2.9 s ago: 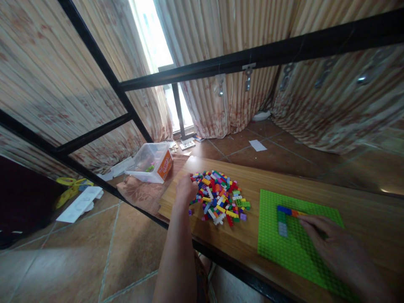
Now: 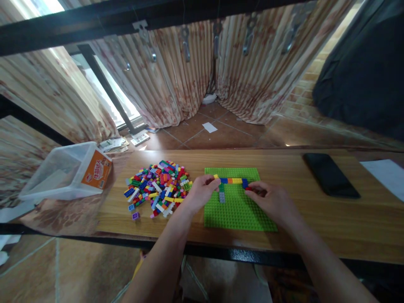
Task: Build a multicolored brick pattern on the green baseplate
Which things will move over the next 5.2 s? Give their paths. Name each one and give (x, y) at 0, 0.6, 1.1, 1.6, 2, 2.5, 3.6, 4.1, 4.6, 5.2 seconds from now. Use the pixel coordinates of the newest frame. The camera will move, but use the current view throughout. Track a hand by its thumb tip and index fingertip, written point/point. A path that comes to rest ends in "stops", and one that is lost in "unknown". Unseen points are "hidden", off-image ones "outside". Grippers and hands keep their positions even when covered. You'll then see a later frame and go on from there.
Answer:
yellow brick: (216, 177) (218, 177) (217, 177) (221, 181) (232, 194) (246, 203) (235, 205) (230, 201) stops
left hand: (222, 180)/(218, 190) (222, 180)/(219, 191) (222, 181)/(219, 191) (225, 184)/(221, 192) (236, 199)/(229, 207) (224, 183)/(223, 193) (218, 180)/(222, 180) (218, 184)/(222, 185) (226, 197)/(218, 186) (227, 200)/(216, 186)
right hand: (245, 191)/(246, 189) (244, 192)/(247, 189) (251, 183)/(250, 187) (249, 186)/(248, 186) (235, 200)/(230, 186) (249, 208)/(245, 198) (240, 210)/(235, 202) (234, 202)/(232, 201) stops

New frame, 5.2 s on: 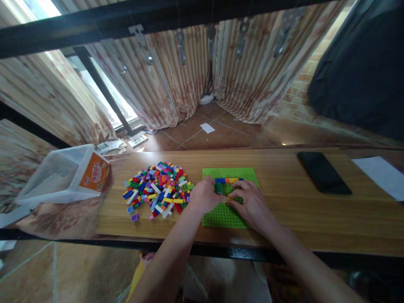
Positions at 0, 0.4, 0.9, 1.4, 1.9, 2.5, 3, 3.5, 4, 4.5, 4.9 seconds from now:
dark green brick: hidden hidden hidden hidden (224, 189) (245, 186) (239, 199) stops
left hand: (225, 199)/(214, 186) (223, 199)/(214, 186) (215, 180)/(215, 184) (215, 181)/(214, 179) (227, 195)/(230, 177) (224, 188)/(228, 178) (226, 198)/(232, 189) (227, 201)/(236, 190) stops
right hand: (229, 201)/(228, 201) (228, 200)/(227, 197) (252, 183)/(249, 186) (247, 185)/(245, 187) (233, 196)/(225, 185) (244, 190)/(241, 185) (245, 199)/(241, 199) (240, 198)/(236, 200) (242, 198)/(239, 197) (245, 200)/(242, 201) (243, 199)/(240, 203)

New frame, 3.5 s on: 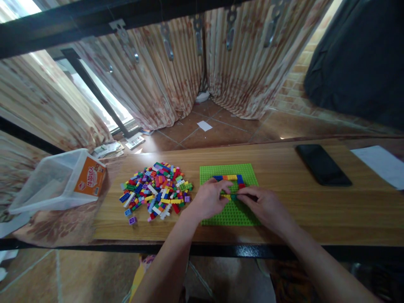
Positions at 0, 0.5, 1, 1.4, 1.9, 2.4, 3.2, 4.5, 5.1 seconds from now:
left hand: (225, 199)/(234, 188) (229, 200)/(235, 185) (230, 200)/(236, 186) (228, 200)/(236, 186) (229, 200)/(237, 186) (228, 201)/(236, 188) (229, 197)/(234, 194) (227, 193)/(229, 197) (229, 193)/(229, 198)
right hand: (239, 195)/(235, 197) (241, 195)/(238, 194) (244, 196)/(241, 198) (242, 196)/(239, 200) (242, 195)/(240, 200) (241, 195)/(240, 201) (244, 193)/(245, 195) (240, 192)/(241, 197) (249, 181)/(249, 191)

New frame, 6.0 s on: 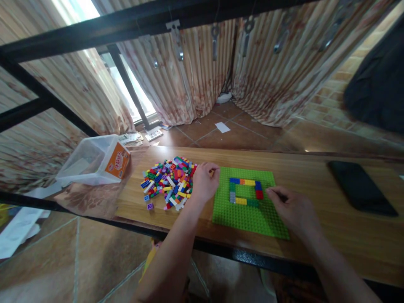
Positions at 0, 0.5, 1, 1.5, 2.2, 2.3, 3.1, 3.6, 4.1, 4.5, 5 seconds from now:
red brick: (259, 194) (259, 194) (259, 194) (259, 194) (261, 194) (262, 194) hidden hidden (296, 195) stops
small orange brick: hidden hidden hidden hidden (250, 190) (251, 190) (239, 181) (245, 186) (252, 192) (254, 188) (253, 188)
left hand: (217, 170)/(221, 173) (161, 170)/(166, 162) (171, 170)/(175, 165) (167, 164)/(170, 165) (251, 188)/(249, 186) (252, 187)/(250, 185) (240, 181)/(241, 180) (248, 188)/(247, 183) (255, 193)/(253, 188) (249, 193)/(253, 191) (241, 189)/(248, 186)
right hand: (269, 192)/(267, 195) (266, 194)/(266, 198) (261, 192)/(265, 195) (272, 185)/(272, 188) (255, 197)/(251, 190) (255, 197)/(251, 189) (287, 190)/(286, 190) (266, 191)/(262, 185) (253, 196)/(248, 194) (263, 193)/(257, 194) (255, 190)/(253, 186)

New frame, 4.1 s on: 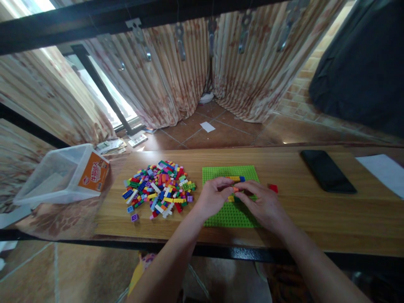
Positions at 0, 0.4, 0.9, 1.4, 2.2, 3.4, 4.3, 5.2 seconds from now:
red brick: (273, 188) (273, 188) (273, 188) hidden hidden (245, 190) (244, 190) hidden
small orange brick: (235, 189) (237, 185) (237, 185) (231, 187) (227, 180) (221, 184) stops
left hand: (238, 189)/(236, 185) (233, 190)/(237, 187) (226, 187)/(232, 183) (224, 187)/(229, 183) (226, 184)/(230, 182) (221, 187)/(227, 183) (222, 187)/(227, 184) (223, 189)/(228, 187)
right hand: (237, 193)/(233, 191) (246, 188)/(241, 190) (239, 186)/(237, 183) (245, 182)/(243, 182) (267, 178)/(265, 177) (247, 194)/(240, 184) (247, 190)/(244, 189) unknown

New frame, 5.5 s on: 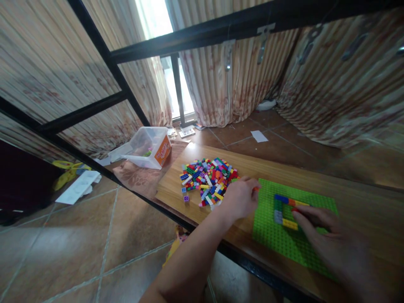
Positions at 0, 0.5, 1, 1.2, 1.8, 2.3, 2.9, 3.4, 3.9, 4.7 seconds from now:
small orange brick: (257, 189) (228, 187) hidden hidden hidden hidden hidden hidden hidden hidden
blue brick: hidden hidden hidden hidden (283, 208) (334, 226) (326, 223) (313, 219) stops
left hand: (255, 192)/(262, 192) (224, 189)/(231, 186) (182, 179)/(183, 172) (183, 178)/(185, 176) (292, 212)/(286, 207) (301, 223)/(304, 220) (295, 221)/(299, 218) (286, 214)/(290, 211) (276, 203)/(282, 200) (307, 230)/(315, 225)
right hand: (295, 215)/(294, 211) (245, 215)/(241, 209) (247, 216)/(242, 211) (248, 214)/(241, 212) (278, 217)/(280, 201) (329, 231)/(325, 220) (327, 230)/(318, 218) (316, 226)/(305, 212) (325, 218)/(317, 218) (317, 218)/(311, 220)

